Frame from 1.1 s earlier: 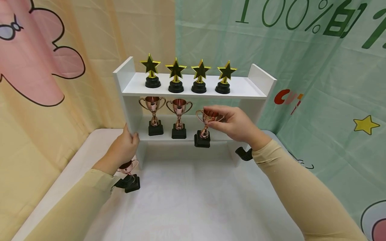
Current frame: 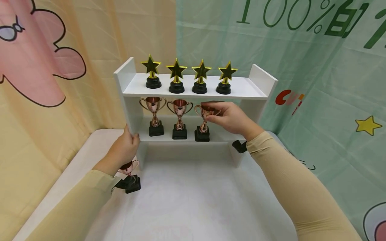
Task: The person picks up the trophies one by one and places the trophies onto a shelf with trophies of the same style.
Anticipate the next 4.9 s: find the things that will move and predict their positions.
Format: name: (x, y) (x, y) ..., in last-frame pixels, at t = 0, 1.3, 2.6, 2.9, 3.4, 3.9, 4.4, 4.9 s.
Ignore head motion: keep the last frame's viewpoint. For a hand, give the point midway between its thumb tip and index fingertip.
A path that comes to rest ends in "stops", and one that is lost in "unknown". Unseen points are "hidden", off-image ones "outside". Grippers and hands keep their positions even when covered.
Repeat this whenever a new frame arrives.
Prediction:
right hand: (203, 112) (201, 109) (202, 109) (206, 109) (221, 109) (253, 122) (246, 128) (244, 134)

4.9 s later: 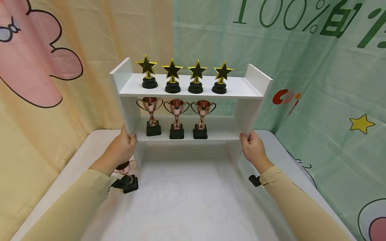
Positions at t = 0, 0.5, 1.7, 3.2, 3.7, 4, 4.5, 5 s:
bronze cup trophy with black base: (127, 175) (127, 175) (127, 175) (127, 176) (128, 176) (128, 176) (142, 173) (169, 165)
left hand: (131, 126) (131, 126) (122, 160) (124, 167) (125, 167) (125, 166) (139, 164) (167, 155)

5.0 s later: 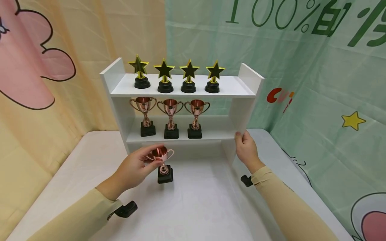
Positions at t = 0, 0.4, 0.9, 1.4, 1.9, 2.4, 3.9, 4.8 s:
bronze cup trophy with black base: (163, 165) (182, 154) (200, 143) (212, 131) (219, 125) (222, 123) (224, 122) (226, 121)
left hand: (161, 155) (183, 144) (202, 131) (216, 118) (224, 112) (228, 109) (229, 109) (231, 109)

